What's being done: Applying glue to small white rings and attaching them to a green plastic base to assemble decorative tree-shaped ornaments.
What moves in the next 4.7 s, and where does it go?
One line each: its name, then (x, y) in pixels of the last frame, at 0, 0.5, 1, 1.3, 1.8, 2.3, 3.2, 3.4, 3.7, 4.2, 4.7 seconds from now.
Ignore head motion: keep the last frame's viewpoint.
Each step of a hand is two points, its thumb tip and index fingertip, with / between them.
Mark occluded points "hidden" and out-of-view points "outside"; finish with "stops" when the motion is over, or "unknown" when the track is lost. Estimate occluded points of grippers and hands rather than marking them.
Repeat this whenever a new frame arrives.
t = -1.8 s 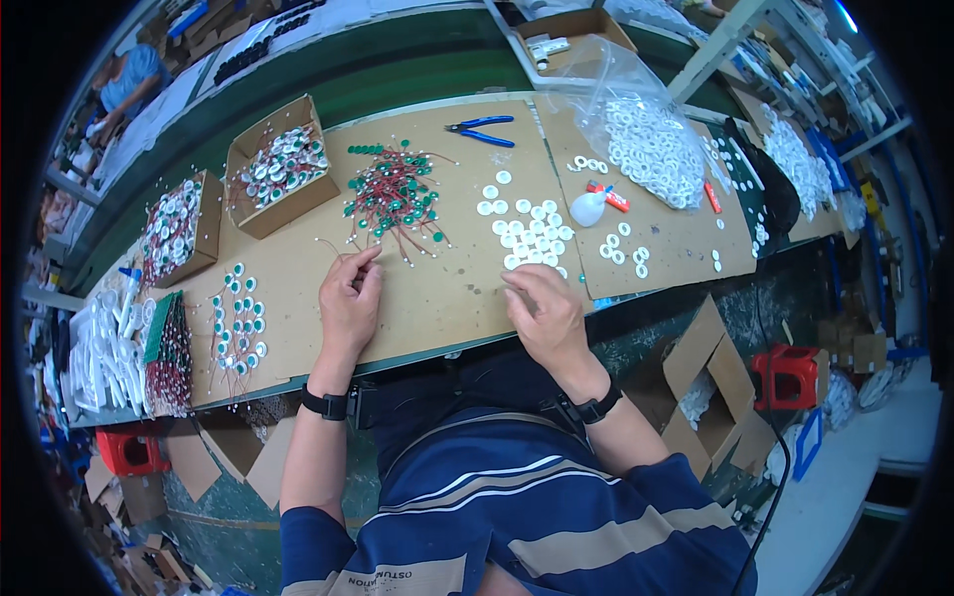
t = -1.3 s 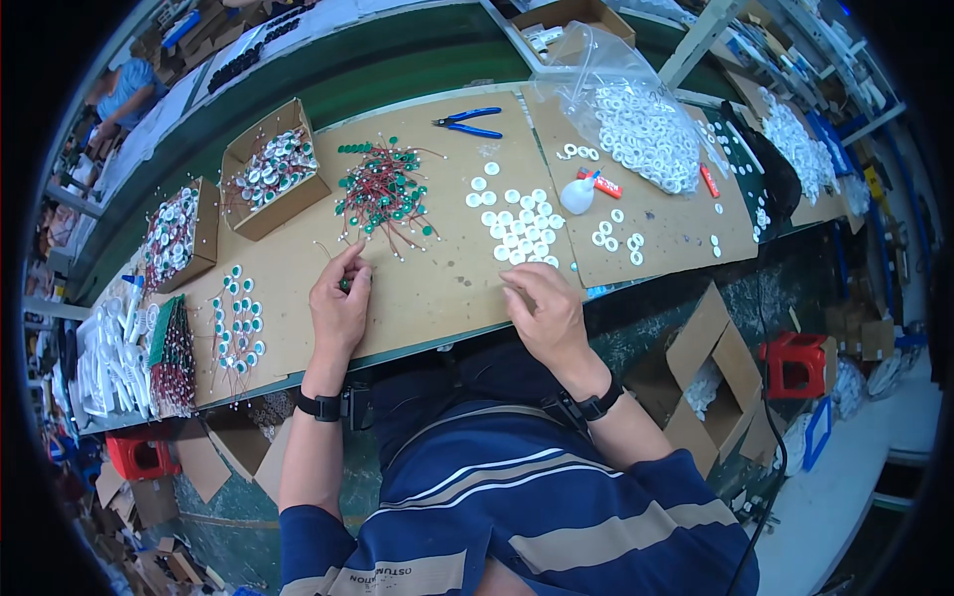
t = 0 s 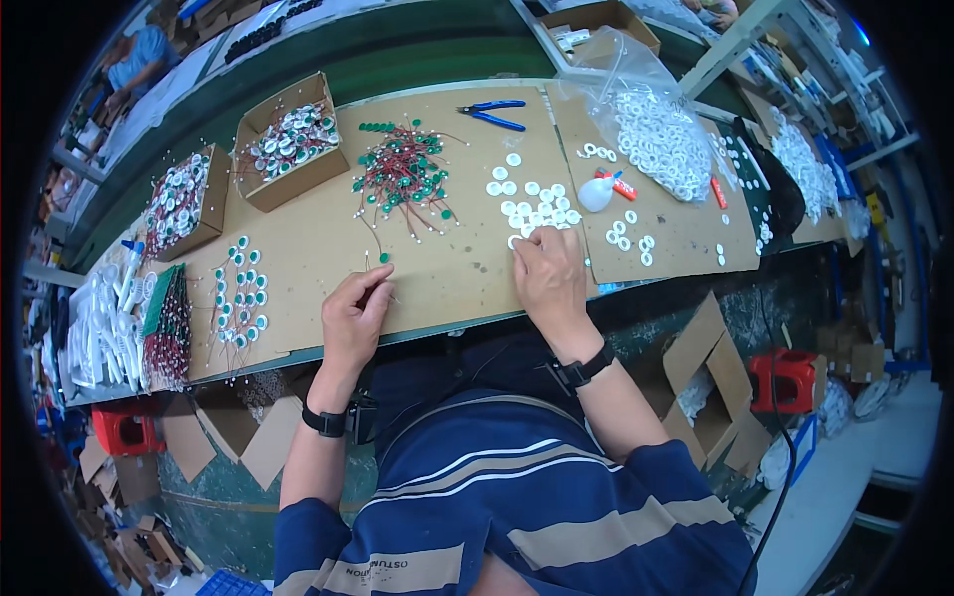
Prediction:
green disc with red wire: (365, 298) (368, 291) (422, 283) (444, 276) (455, 280) (458, 284) (456, 285) (456, 285) (456, 285) (449, 284) (436, 281)
small white plastic disc: (516, 241) (466, 264) (456, 265) stops
left hand: (386, 287)/(388, 269) (387, 280)/(389, 263) (424, 276)/(422, 257) (440, 279)/(438, 258) (455, 288)/(456, 270) (456, 292)/(457, 287) (449, 288)/(450, 287) (447, 288)/(449, 287) (446, 289)/(448, 287) (439, 283)/(443, 281) (428, 279)/(431, 271)
right hand: (524, 255)/(522, 245) (476, 271)/(479, 264) (451, 294)/(453, 280) (466, 286)/(464, 276) (473, 284)/(469, 277) (472, 288)/(471, 283) stops

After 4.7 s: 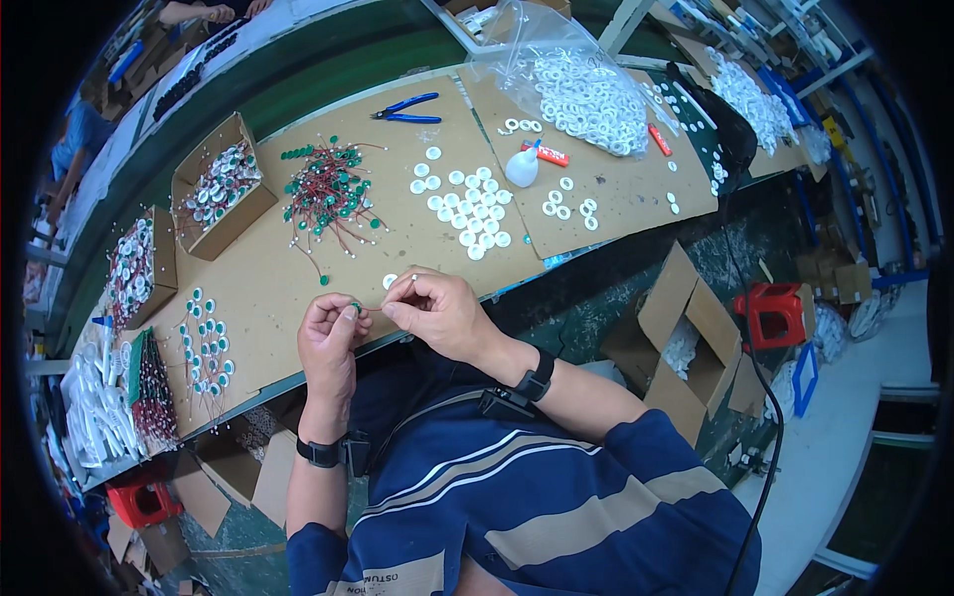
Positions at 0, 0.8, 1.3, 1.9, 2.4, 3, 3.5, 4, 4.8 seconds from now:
green disc with red wire: (355, 308) (367, 309) (368, 314) (368, 320) (377, 312) (378, 311) (374, 303) (392, 262) (447, 218)
left hand: (349, 307)/(351, 298) (363, 310)/(366, 298) (364, 314)/(368, 303) (363, 323)/(366, 312) (370, 313)/(374, 303) unknown
right hand: (390, 310)/(389, 309) (421, 283)/(415, 279) (422, 282)/(417, 278) (420, 287)/(416, 282) (429, 280)/(425, 274) (430, 281)/(424, 276) (430, 283)/(428, 273) (698, 66)/(694, 60) (739, 86)/(736, 81)

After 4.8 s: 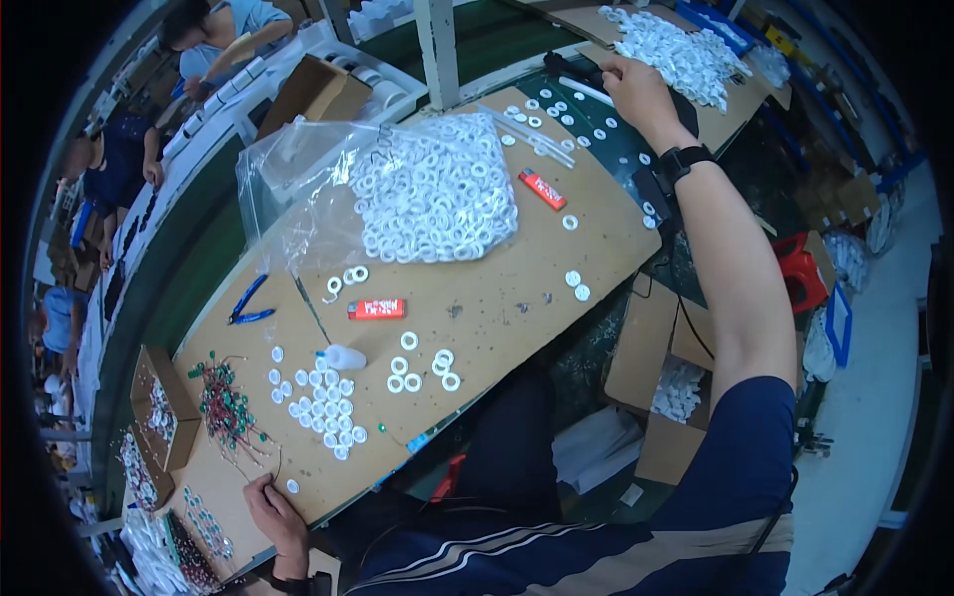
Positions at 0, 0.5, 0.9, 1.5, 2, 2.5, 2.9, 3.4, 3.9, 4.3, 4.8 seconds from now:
large flat cardboard sheet: (574, 18) (574, 18) (574, 18) (559, 3) outside outside outside outside outside outside (315, 108)
left hand: (263, 493)/(263, 485) (236, 451)/(237, 448) (254, 437)/(255, 440) (283, 416)/(253, 419) (280, 417)/(254, 419) (277, 411)/(250, 408) (276, 417)/(250, 411) (287, 427)/(261, 433) (270, 415)/(247, 390) (264, 454)/(251, 447) (260, 487)/(251, 477)
right hand: (608, 72)/(603, 64) (542, 29)/(541, 28) (552, 14)/(548, 13) (543, 9)/(540, 8) (542, 12)/(544, 13) (546, 9)/(547, 11) (559, 6)/outside (560, 9)/outside (565, 6)/outside outside (555, 13)/(558, 17)

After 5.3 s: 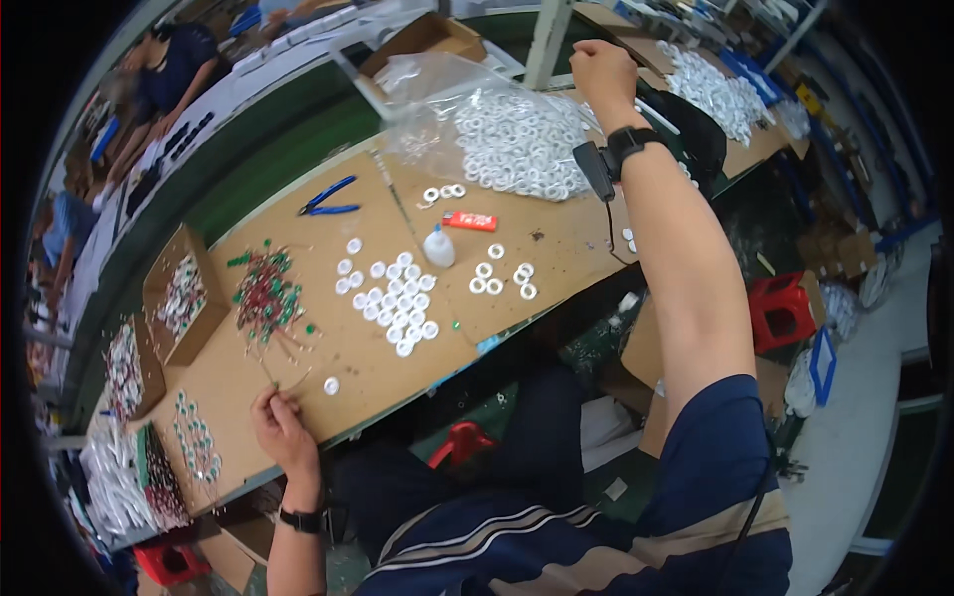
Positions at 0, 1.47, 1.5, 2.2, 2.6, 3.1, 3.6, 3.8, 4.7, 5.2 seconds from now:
green disc with red wire: (277, 395) (255, 433) (255, 432) (278, 407) (279, 409) (282, 401) (303, 395) (314, 399) hidden hidden
small white plastic disc: (331, 386) (322, 411) (322, 410) (326, 392) (329, 383) stops
left hand: (274, 396)/(276, 385) (256, 440)/(252, 426) (257, 437)/(253, 424) (275, 408)/(273, 401) (276, 410)/(273, 402) (279, 405)/(277, 396) (299, 400)/(300, 396) (307, 399)/(306, 389) (333, 347)/(323, 325) (341, 331)/(328, 310)
right hand: (583, 46)/(585, 41) (304, 450)/(298, 435) (304, 448)/(298, 433) (279, 397)/(279, 394) (283, 402)/(283, 397) (293, 394)/(289, 384) (460, 353)/(457, 328) (607, 333)/(608, 310) (742, 143)/(752, 140) (732, 143)/(741, 140)

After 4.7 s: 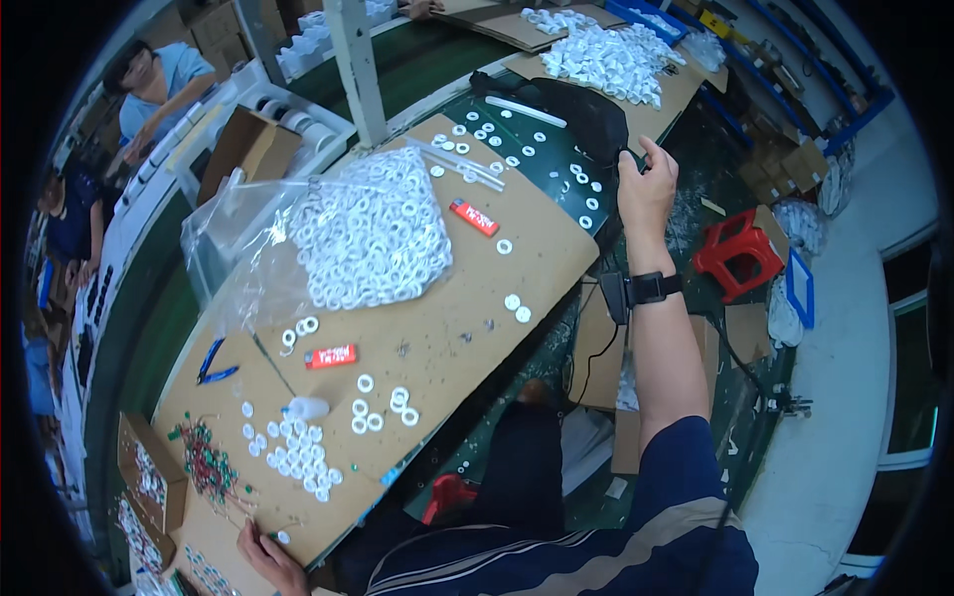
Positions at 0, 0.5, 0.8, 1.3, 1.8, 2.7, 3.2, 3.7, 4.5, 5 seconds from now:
left hand: (259, 538)/(244, 522) (257, 527)/(242, 509) (256, 529)/(240, 511) (260, 537)/(244, 519) (260, 533)/(244, 517) (262, 527)/(246, 513) (262, 488)/(245, 472) (260, 480)/(245, 461) (344, 168)/(328, 141) outside
right hand: (628, 155)/(645, 141) (617, 151)/(631, 139) (623, 154)/(636, 142) (619, 122)/(632, 109) (602, 54)/(624, 38) (597, 83)/(626, 68) (593, 49)/(609, 49) (633, 60)/(631, 71) (668, 92)/(661, 100) (657, 84)/(653, 91)

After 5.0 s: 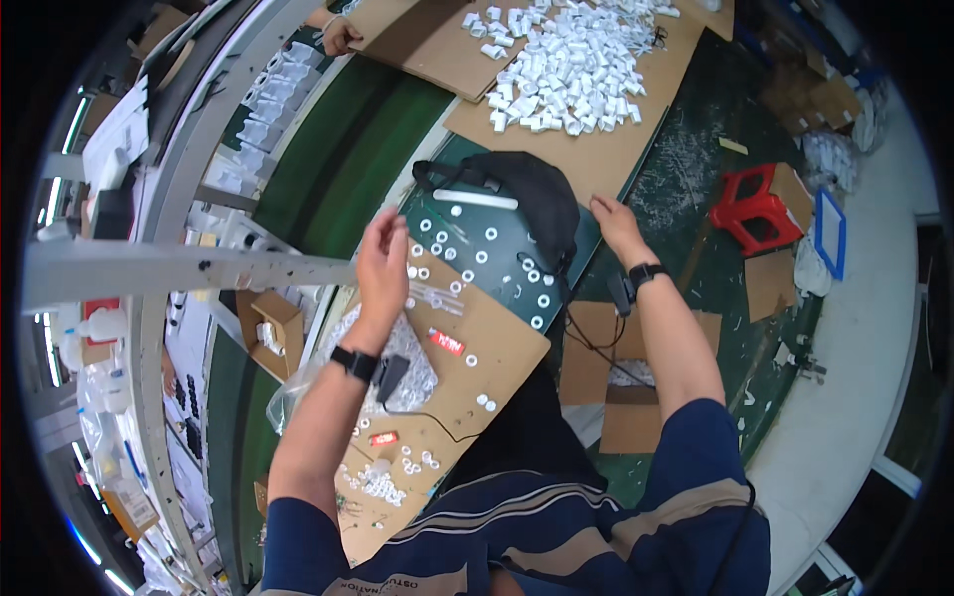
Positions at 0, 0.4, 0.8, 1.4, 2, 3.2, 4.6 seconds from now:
large flat cardboard sheet: (440, 37) (440, 37) (452, 27) (455, 22) (444, 17) outside (529, 41)
left hand: (400, 230)/(392, 211) (433, 63)/(432, 77) (466, 39)/(471, 42) (465, 37)/(470, 38) (471, 27)/(476, 29) (465, 17)/(478, 18) (502, 50)/(503, 57)
right hand: (593, 201)/(594, 196) (599, 174)/(599, 175) (600, 141)/(598, 142) (594, 141)/(593, 142) (607, 137)/(606, 138) (622, 111)/(621, 111) (602, 26)/(596, 20)

